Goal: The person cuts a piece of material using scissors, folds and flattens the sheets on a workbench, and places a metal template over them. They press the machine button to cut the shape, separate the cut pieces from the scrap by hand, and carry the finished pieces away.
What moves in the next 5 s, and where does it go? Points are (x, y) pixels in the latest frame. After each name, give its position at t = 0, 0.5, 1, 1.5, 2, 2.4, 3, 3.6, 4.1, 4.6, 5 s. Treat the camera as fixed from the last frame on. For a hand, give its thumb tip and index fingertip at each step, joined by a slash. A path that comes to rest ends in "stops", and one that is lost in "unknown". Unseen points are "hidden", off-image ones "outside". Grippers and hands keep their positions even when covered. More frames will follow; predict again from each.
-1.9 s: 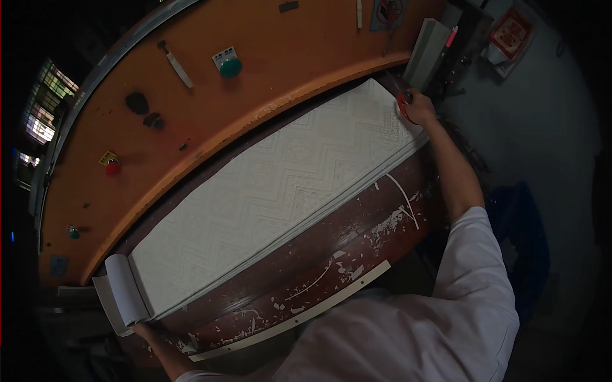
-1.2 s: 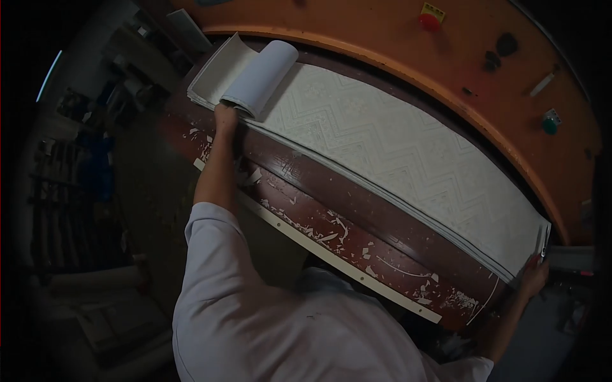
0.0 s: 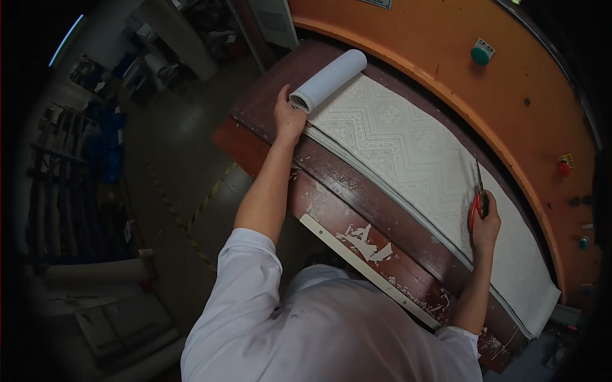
red-handled scissors: (480, 193) (481, 195) (349, 110) (346, 110) (348, 112) (349, 115) (264, 149) (272, 136) (276, 131) stops
short curled sheet with white backing: (329, 80) (321, 84) (326, 86) (313, 74) (299, 72) (303, 76) stops
long patterned sheet with white backing: (440, 167) (407, 155) (387, 136) (378, 128) (364, 126) (349, 130) (349, 127) (352, 129) (356, 131) (355, 129) (356, 126)
left hand: (303, 106)/(294, 88) (298, 114)/(302, 102) (305, 118)/(304, 97) (296, 88)/(292, 75) (288, 91)/(302, 96) (286, 99)/(296, 107) (286, 100)/(296, 110) (286, 102)/(295, 108) (293, 106)/(297, 110) stops
right hand: (477, 202)/(485, 190) (478, 203)/(489, 192) (346, 122)/(361, 114) (343, 124)/(358, 112) (344, 124)/(360, 112) (336, 124)/(357, 120) (258, 146)/(264, 150) (263, 129)/(271, 136) (265, 127)/(274, 134) (269, 125)/(275, 130) (260, 125)/(296, 121)

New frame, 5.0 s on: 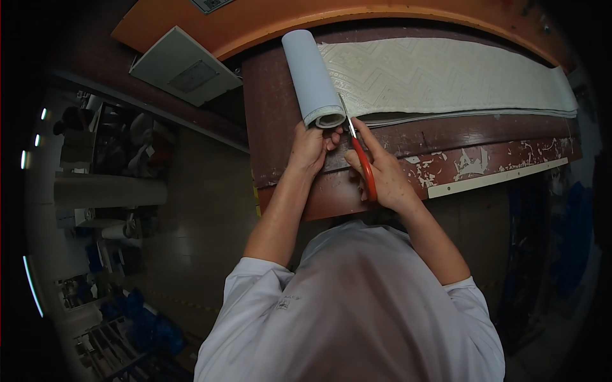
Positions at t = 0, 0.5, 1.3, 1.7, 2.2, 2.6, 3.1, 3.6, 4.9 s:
red-handled scissors: (356, 141) (354, 126) (349, 81) (340, 68) (338, 69) (320, 84) (315, 123) (431, 155) (593, 251)
short curled sheet with white backing: (313, 78) (312, 78) (313, 76) (309, 77) (290, 83) (292, 114) (292, 153) (384, 200) (572, 231)
long patterned sheet with white backing: (449, 75) (452, 76) (467, 69) (472, 68) (504, 67) stops
left hand: (329, 118)/(336, 117) (330, 113)/(334, 115) (337, 110)/(348, 112) (328, 108)/(338, 118) (316, 114)/(323, 128) (328, 166)/(320, 155) (247, 194)/(245, 178) (386, 243)/(384, 232) (546, 208)/(555, 211)
right hand: (345, 153)/(358, 123) (350, 119)/(350, 111) (341, 64)/(333, 87) (330, 53)/(324, 68) (333, 58)/(326, 66) (311, 112)/(319, 83) (313, 143)/(323, 113) (418, 192)/(411, 160) (588, 253)/(587, 239)

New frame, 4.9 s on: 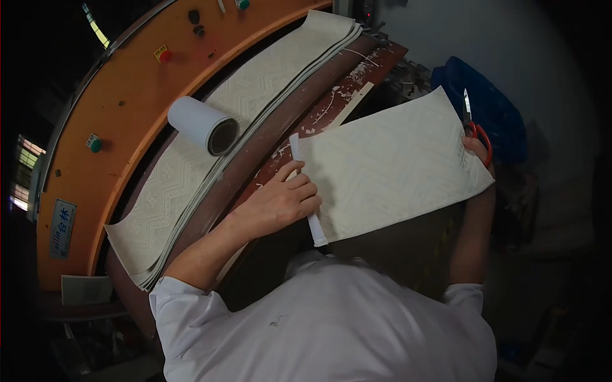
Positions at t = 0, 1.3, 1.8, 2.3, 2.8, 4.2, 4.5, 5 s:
red-handled scissors: (472, 128) (366, 44) (375, 54) (307, 9) (217, 34) (203, 41) stops
short curled sheet with white backing: (387, 172) (302, 77) (299, 83) (298, 74) (289, 78) (292, 78) (289, 80) (287, 62)
left hand: (302, 211)/(315, 200) (260, 79)/(255, 83) (253, 89)/(248, 93) (254, 86)/(247, 94) stops
right hand: (466, 141)/(449, 129) (364, 38)/(358, 43) (378, 56)/(377, 50) (307, 13)/(305, 6) (218, 41)/(222, 26) (335, 40)/(325, 49) (326, 56)/(319, 69) (311, 39)/(292, 55)

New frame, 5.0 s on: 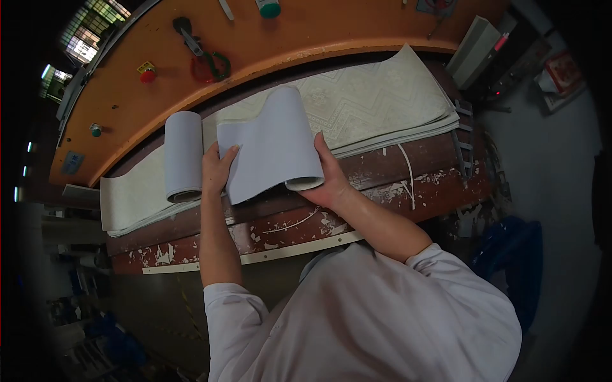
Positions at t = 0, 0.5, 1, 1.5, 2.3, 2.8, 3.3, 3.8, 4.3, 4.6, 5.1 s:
short curled sheet with white backing: (272, 148) (289, 135) (341, 112) (372, 101) (370, 142) (355, 200) (341, 211) (376, 205) stops
long patterned sheet with white backing: (311, 100) (311, 100) (311, 100) (311, 100) (311, 100) (311, 100) (311, 100) (311, 100) (298, 125) (275, 129) (251, 146)
left hand: (236, 146)/(233, 147) (233, 146)/(231, 146) (269, 124)/(259, 135) (307, 101)/(292, 111) (289, 136)/(285, 138) (269, 202)/(266, 203) (270, 226)/(259, 231) (230, 184)/(235, 163) (201, 190)/(201, 160) (167, 182)/(161, 173) (131, 232)/(117, 234)
right hand: (325, 131)/(285, 141) (338, 105)/(323, 109) (400, 85)/(407, 82) (428, 84)/(433, 83) (439, 132)/(437, 129) (435, 190)/(440, 193) (414, 193)/(417, 188) (454, 108)/(441, 97) (454, 103)/(441, 90) (456, 73)/(450, 63) (478, 45)/(476, 39)

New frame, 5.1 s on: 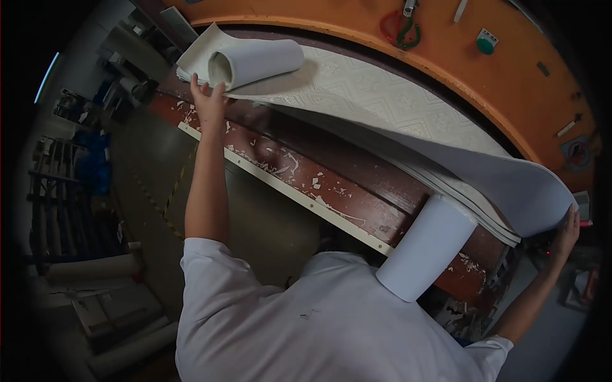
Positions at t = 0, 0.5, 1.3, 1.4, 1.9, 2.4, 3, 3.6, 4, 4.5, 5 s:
short curled sheet with white backing: (427, 248) (427, 248) (427, 248) (427, 248) (427, 248) (427, 248) (427, 248) (439, 252) (429, 246) (446, 263) (458, 250)
long patterned sheet with white backing: (402, 119) (401, 113) (410, 124) (416, 128) (433, 142) (434, 135) (441, 137) (439, 126) stops
left hand: (215, 81)/(198, 73) (242, 109)/(238, 96) (225, 29)/(211, 19) (255, 32)/(250, 17) (372, 143)/(382, 107) (352, 139)/(370, 108) (362, 143)/(379, 110) (425, 237)/(431, 223) (423, 249)/(431, 239) (400, 259)/(419, 226) (373, 223)/(381, 191)
right hand: (572, 211)/(573, 205) (566, 203)/(564, 200) (554, 180)/(553, 186) (542, 173)/(545, 178) (522, 204)/(525, 207) (519, 192)/(523, 194) (522, 194)/(532, 193) (458, 264)/(449, 246) (463, 272)/(448, 240) (495, 298)/(484, 266) (508, 295)/(510, 286)

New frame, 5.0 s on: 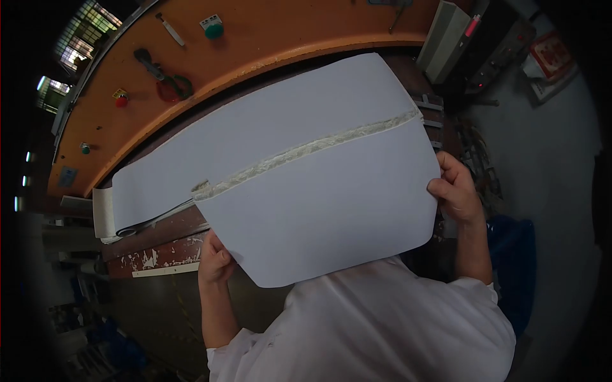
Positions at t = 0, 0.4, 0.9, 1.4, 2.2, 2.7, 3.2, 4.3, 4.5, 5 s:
short curled sheet with white backing: (323, 202) (317, 141) (321, 112) (324, 112) (327, 115) (323, 109) stops
long patterned sheet with white backing: (253, 129) (253, 129) (253, 129) (253, 129) (253, 129) (253, 129) (253, 129) (253, 129) (253, 129) (155, 182)
left hand: (227, 254)/(233, 220) (222, 175)/(215, 172) (260, 122)/(247, 126) (264, 121)/(250, 126) (266, 121)/(250, 123) (269, 120)/(264, 103) (313, 161)/(301, 124) (256, 164)/(248, 154) (135, 200)/(138, 202) (106, 220)/(120, 202)
right hand: (429, 182)/(427, 170) (405, 104)/(407, 96) (380, 82)/(388, 80) (385, 81)/(393, 82) (387, 81)/(394, 78) (381, 79)/(372, 73) (316, 80)/(318, 63) (260, 112)/(261, 103) (261, 112)/(260, 103) (271, 106)/(272, 97)

